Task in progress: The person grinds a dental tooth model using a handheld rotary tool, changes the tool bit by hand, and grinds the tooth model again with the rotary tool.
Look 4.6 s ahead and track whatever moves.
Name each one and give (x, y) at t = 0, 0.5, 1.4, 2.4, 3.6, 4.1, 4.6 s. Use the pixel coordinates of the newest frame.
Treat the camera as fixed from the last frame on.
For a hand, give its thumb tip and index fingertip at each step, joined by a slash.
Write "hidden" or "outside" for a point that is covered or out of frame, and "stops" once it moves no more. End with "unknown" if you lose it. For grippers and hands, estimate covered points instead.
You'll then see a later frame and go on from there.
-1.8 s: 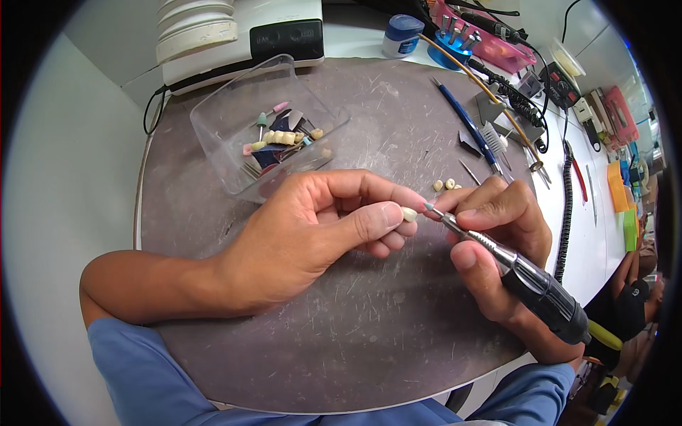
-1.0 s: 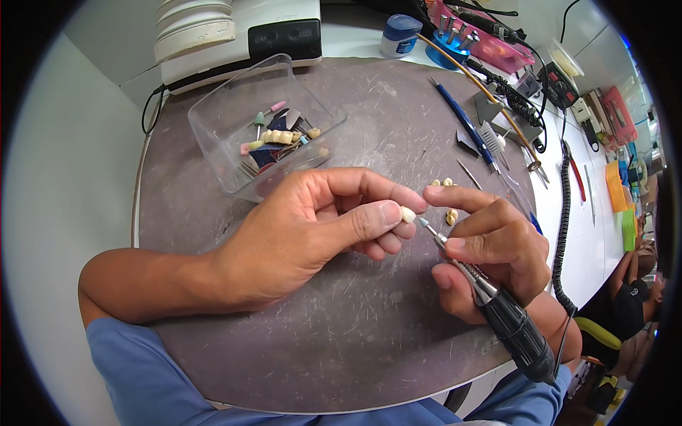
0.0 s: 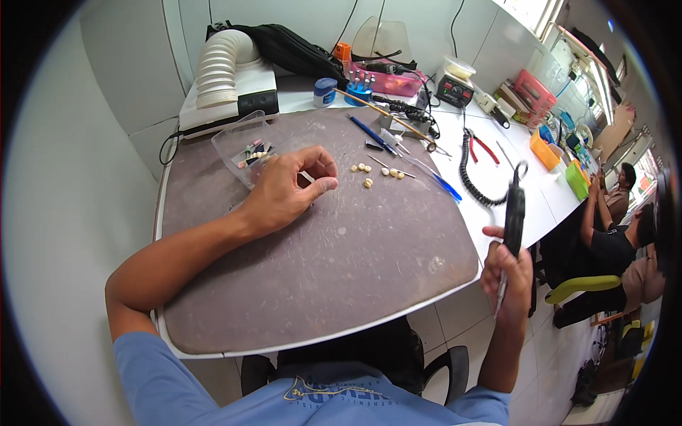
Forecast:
black and silver rotary handpiece: (513, 234) (554, 306) (571, 284) (435, 229) (413, 226) (414, 222) (412, 220)
left hand: (336, 180)/(329, 175) (333, 184)/(327, 172) (404, 300)/(406, 303) (438, 273)/(446, 273) (427, 255)/(427, 249) (429, 263)/(427, 257) (427, 259)/(426, 255)
right hand: (502, 243)/(489, 228) (568, 315)/(563, 274) (603, 321)/(573, 278) (438, 218)/(416, 212) (382, 141)/(385, 155) (386, 138)/(388, 149) (394, 147)/(390, 153)

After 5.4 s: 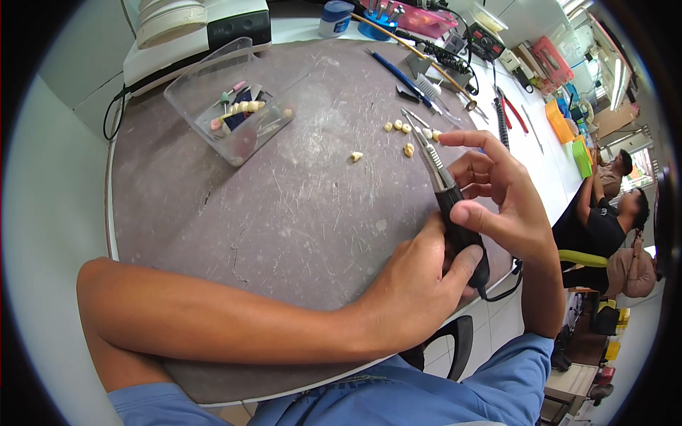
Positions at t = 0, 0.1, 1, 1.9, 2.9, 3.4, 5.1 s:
black and silver rotary handpiece: (453, 209) (458, 211) (482, 226) (482, 226) (482, 226) (461, 211) (451, 238)
left hand: (478, 249)/(468, 232) (477, 250)/(470, 228) (422, 265)/(466, 235) (415, 280)/(435, 263) (376, 244)/(389, 237) (315, 165)/(329, 141) (372, 217)/(377, 210)
right hand: (452, 205)/(448, 142) (454, 225)/(453, 159) (478, 270)/(525, 243) (440, 267)/(479, 243) (478, 242)/(504, 207) (448, 216)/(451, 185) (440, 240)/(446, 212)

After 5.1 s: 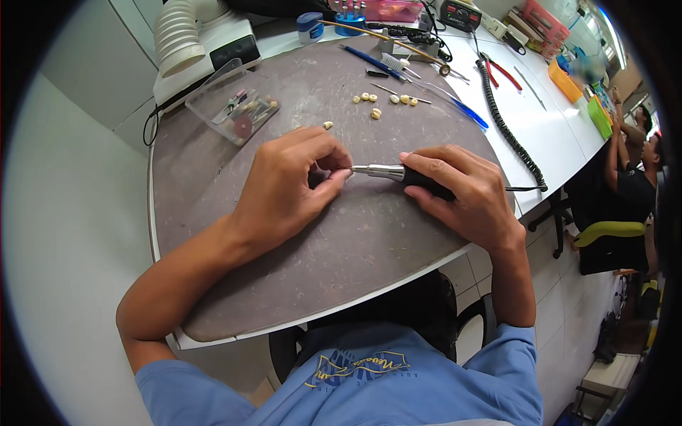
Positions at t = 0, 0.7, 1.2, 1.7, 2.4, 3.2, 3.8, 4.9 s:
black and silver rotary handpiece: (413, 177) (414, 176) (454, 148) (410, 120) (413, 115) (459, 159) (483, 234) (438, 80)
small ivory tooth model: (327, 125) (327, 125) (327, 125) (327, 125) (327, 125) (327, 125) (327, 125) (367, 88)
left hand: (342, 170)/(343, 163) (339, 171)/(341, 162) (385, 192)/(387, 169) (490, 190)/(480, 157) (479, 158)/(481, 164) (500, 184)/(505, 149) (434, 178)/(474, 161) (363, 88)/(368, 83)
right hand: (413, 187)/(407, 157) (414, 187)/(407, 157) (445, 157)/(443, 123) (412, 127)/(415, 102) (412, 124)/(422, 105) (518, 283)/(472, 254) (440, 259)/(400, 267) (389, 74)/(388, 72)

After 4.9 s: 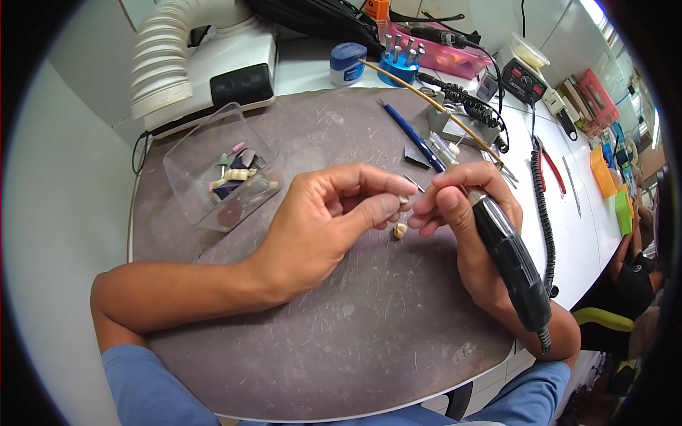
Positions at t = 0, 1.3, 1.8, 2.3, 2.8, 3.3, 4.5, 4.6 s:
black and silver rotary handpiece: (499, 240) (486, 236) (518, 248) (481, 284) (476, 288) stops
small ivory tooth model: (403, 200) (406, 210) (393, 197) (397, 206) (395, 207) (393, 206) (391, 210) (390, 212)
left hand: (397, 200)/(405, 186) (399, 218)/(405, 198) (389, 204)/(397, 187) (391, 212)/(402, 196) (387, 210)/(400, 195) (389, 214)/(396, 194) (390, 224)/(385, 200) (390, 223)/(385, 202)
right hand: (438, 191)/(436, 177) (409, 217)/(422, 184) (470, 203)/(445, 168) (424, 256)/(459, 220) (424, 266)/(454, 228) (419, 260)/(451, 231) (422, 269)/(450, 230) (421, 269)/(450, 230)

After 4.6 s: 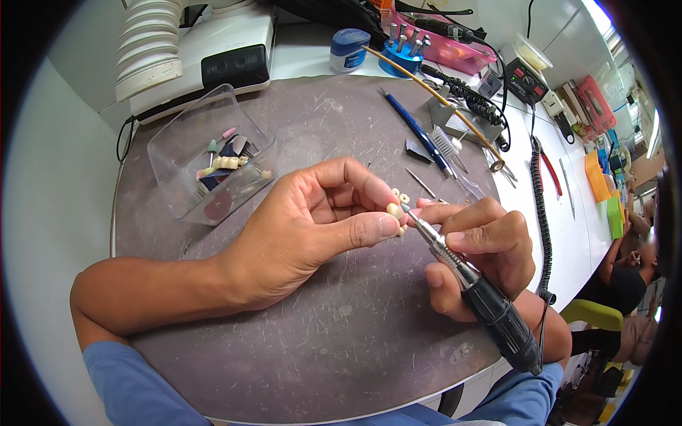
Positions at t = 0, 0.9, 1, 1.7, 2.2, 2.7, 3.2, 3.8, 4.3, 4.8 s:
black and silver rotary handpiece: (483, 296) (482, 298) (485, 294) (483, 293) (490, 287) (487, 251) (497, 249) (516, 253) (512, 280) (512, 266)
small ivory tooth model: (394, 211) (393, 213) (394, 215) (394, 216) (390, 209) (396, 228) (399, 216) (390, 212) (394, 215) (397, 218)
left hand: (394, 224)/(388, 200) (392, 226)/(386, 201) (392, 227)/(386, 202) (390, 228)/(383, 206) (394, 223)/(392, 196) (402, 239)/(400, 215) (390, 219)/(395, 202) (388, 223)/(389, 194) (389, 226)/(392, 198) (389, 225)/(389, 202)
right hand: (425, 272)/(457, 232) (420, 275)/(453, 232) (422, 271)/(455, 228) (418, 264)/(451, 229) (425, 257)/(463, 214) (414, 217)/(422, 164) (433, 202)/(428, 167) (466, 214)/(448, 177) (443, 247)/(453, 212) (455, 244)/(465, 214)

